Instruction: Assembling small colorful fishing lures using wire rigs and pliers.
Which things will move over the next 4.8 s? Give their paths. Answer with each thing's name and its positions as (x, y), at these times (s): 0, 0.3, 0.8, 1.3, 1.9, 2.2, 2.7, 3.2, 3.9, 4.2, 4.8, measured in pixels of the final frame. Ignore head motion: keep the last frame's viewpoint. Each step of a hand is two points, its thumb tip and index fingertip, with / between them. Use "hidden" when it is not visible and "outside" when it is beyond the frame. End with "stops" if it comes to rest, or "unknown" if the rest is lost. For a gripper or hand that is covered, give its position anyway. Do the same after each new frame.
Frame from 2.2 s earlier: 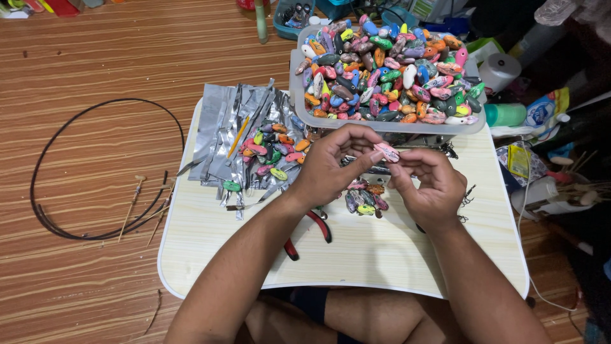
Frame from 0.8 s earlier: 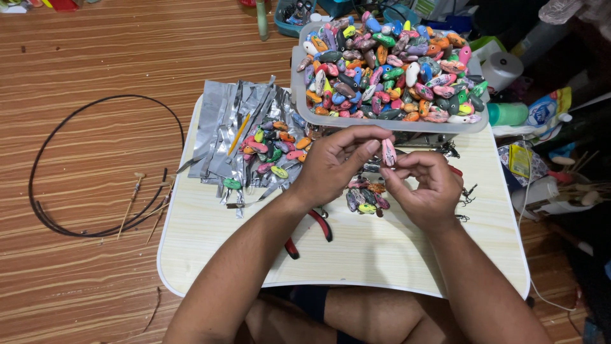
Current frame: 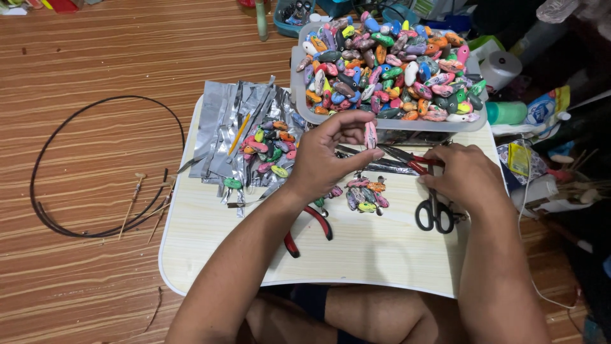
pink fishing lure: (370, 136) (372, 135) (364, 144) (354, 156) (358, 167) (358, 172) (364, 170) (366, 175) (369, 181) (370, 182) (353, 163)
red-handled long-nose pliers: (412, 161) (412, 160) (418, 162) (410, 168) (406, 179) (404, 180) (408, 187) (409, 190) (411, 194) (409, 193) (413, 173)
left hand: (378, 157)/(374, 120) (378, 156)/(376, 119) (369, 164)/(371, 127) (358, 177)/(356, 138) (361, 186)/(364, 152) (361, 186)/(366, 160) (366, 190)/(366, 150) (368, 194)/(367, 151) (369, 199)/(370, 156) (372, 198)/(373, 157) (361, 176)/(359, 149)
right hand: (426, 182)/(430, 160) (428, 183)/(429, 157) (437, 176)/(423, 179) (406, 179)/(402, 162) (412, 190)/(398, 171) (411, 192)/(396, 173) (401, 193)/(401, 191) (400, 195)/(412, 200) (401, 200)/(424, 209) (399, 201)/(423, 207) (411, 183)/(406, 177)

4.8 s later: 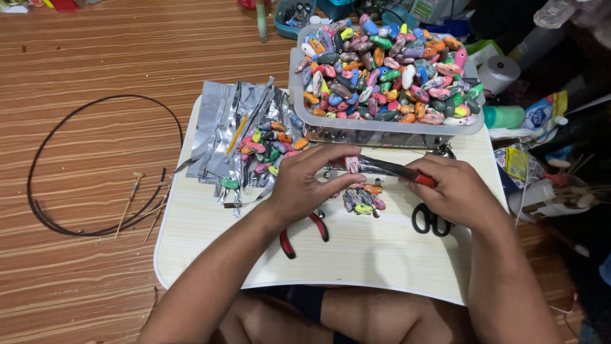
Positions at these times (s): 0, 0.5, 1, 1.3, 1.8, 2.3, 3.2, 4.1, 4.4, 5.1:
pink fishing lure: (352, 164) (356, 163) (355, 171) (355, 170) (354, 169) (349, 169) (341, 148) (359, 168) (363, 168) (360, 163)
red-handled long-nose pliers: (413, 175) (401, 182) (392, 185) (390, 185) (394, 186) (388, 184) (400, 162) stops
left hand: (361, 178)/(358, 150) (360, 180)/(365, 160) (361, 188)/(363, 170) (361, 187)/(363, 170) (359, 187)/(362, 172) (355, 183)/(351, 171) (340, 157)/(346, 134) (357, 177)/(363, 160) (362, 177)/(367, 158) (356, 169)/(361, 155)
right hand: (411, 185)/(407, 179) (403, 190)/(400, 187) (406, 195)/(402, 192) (406, 193)/(400, 190) (400, 195)/(405, 193) (389, 177)/(402, 181) (407, 180)/(413, 161) (387, 175)/(388, 155) (381, 178)/(380, 161) (375, 171)/(374, 157)

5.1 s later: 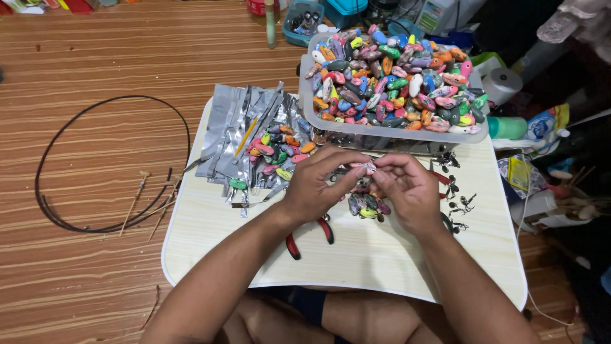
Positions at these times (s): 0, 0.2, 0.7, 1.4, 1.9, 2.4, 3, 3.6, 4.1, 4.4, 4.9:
left hand: (362, 172)/(367, 158) (363, 172)/(368, 160) (366, 175)/(371, 158) (359, 171)/(366, 150) (365, 181)/(371, 163) (369, 183)/(371, 157) (366, 180)/(365, 163) stops
right hand: (379, 175)/(378, 162) (380, 179)/(381, 165) (376, 182)/(384, 165) (370, 190)/(388, 184) (377, 187)/(387, 173) (382, 186)/(387, 172) (375, 187)/(388, 164) (374, 183)/(385, 170) (370, 182)/(378, 165) (374, 181)/(385, 168) (375, 179)/(379, 167)

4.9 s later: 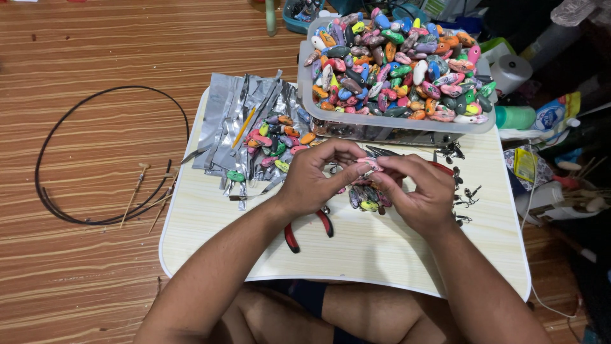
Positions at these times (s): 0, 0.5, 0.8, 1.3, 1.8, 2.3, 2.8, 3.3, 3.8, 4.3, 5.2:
pink fishing lure: (370, 165) (368, 164) (372, 164) (372, 161) (368, 159) (362, 155) (362, 150) (365, 154) (367, 155) (371, 161) (377, 165)
left hand: (366, 170)/(363, 155) (366, 170)/(363, 154) (363, 168)/(362, 152) (361, 166)/(363, 148) (361, 163)/(362, 144) (357, 158)/(356, 141) (353, 153)/(354, 135) (355, 157)/(358, 138) (355, 158)/(356, 133) (369, 177)/(373, 144) (368, 173)/(375, 154)
right hand: (375, 173)/(380, 160) (374, 173)/(378, 162) (374, 176)/(385, 152) (371, 178)/(381, 152) (367, 180)/(374, 154) (367, 182)/(373, 157) (371, 179)/(380, 154) (367, 178)/(376, 149) (374, 171)/(382, 153) (379, 170)/(389, 150) (380, 167)/(384, 155)

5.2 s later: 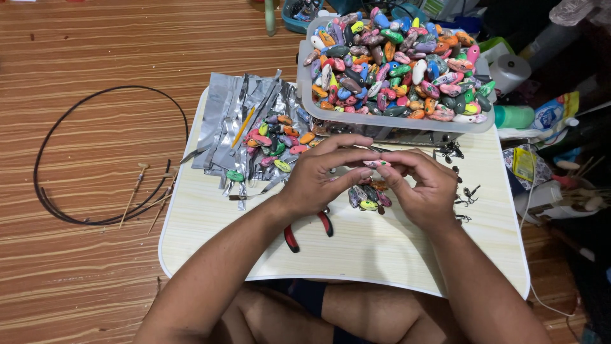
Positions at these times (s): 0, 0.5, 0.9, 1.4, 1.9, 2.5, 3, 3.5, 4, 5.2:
pink fishing lure: (376, 164) (379, 164) (381, 159) (381, 159) (374, 162) (373, 161) (372, 162) (359, 149) (355, 143) (357, 149)
left hand: (368, 172)/(374, 153) (372, 180)/(380, 153) (365, 170)/(372, 146) (363, 169)/(368, 152) (367, 174)/(374, 151) (362, 169)/(366, 153) (362, 170)/(366, 155) (357, 159)/(352, 144) (355, 157)/(349, 136) (362, 170)/(363, 143)
right hand: (380, 166)/(384, 154) (381, 166)/(385, 154) (385, 164)/(391, 151) (387, 163)/(394, 152) (382, 167)/(390, 157) (380, 167)/(387, 157) (380, 168)/(388, 158) (422, 176)/(424, 158) (423, 186)/(425, 167) (403, 180)/(389, 166)

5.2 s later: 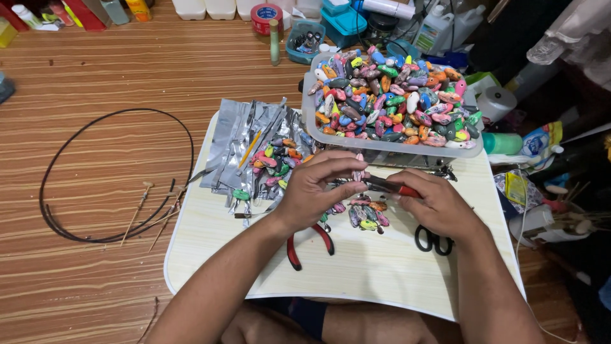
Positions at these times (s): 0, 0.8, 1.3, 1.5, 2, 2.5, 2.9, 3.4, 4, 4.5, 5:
pink fishing lure: (358, 168) (361, 175) (367, 188) (378, 209) (383, 230) (356, 169) (354, 175) (356, 174) (362, 186) (362, 188) (366, 183)
red-handled long-nose pliers: (399, 188) (399, 192) (404, 201) (405, 211) (404, 223) (402, 192) (397, 180) (393, 181) (391, 174) stops
left hand: (363, 188)/(364, 163) (362, 195)/(366, 172) (364, 209)/(374, 189) (371, 230)/(382, 210) (375, 247)/(391, 235) (356, 187)/(364, 171) (359, 187)/(365, 165) (359, 185)/(364, 165) (362, 197)/(367, 177) (363, 193)/(362, 179) (360, 190)/(368, 174)
right hand: (401, 199)/(388, 185) (405, 202)/(389, 192) (406, 209)/(394, 207) (392, 221)/(400, 218) (388, 241)/(410, 237) (397, 202)/(396, 197) (404, 194)/(412, 185) (393, 196)/(405, 184) (371, 190)/(369, 183) (365, 194)/(368, 181) (377, 192)/(380, 178)

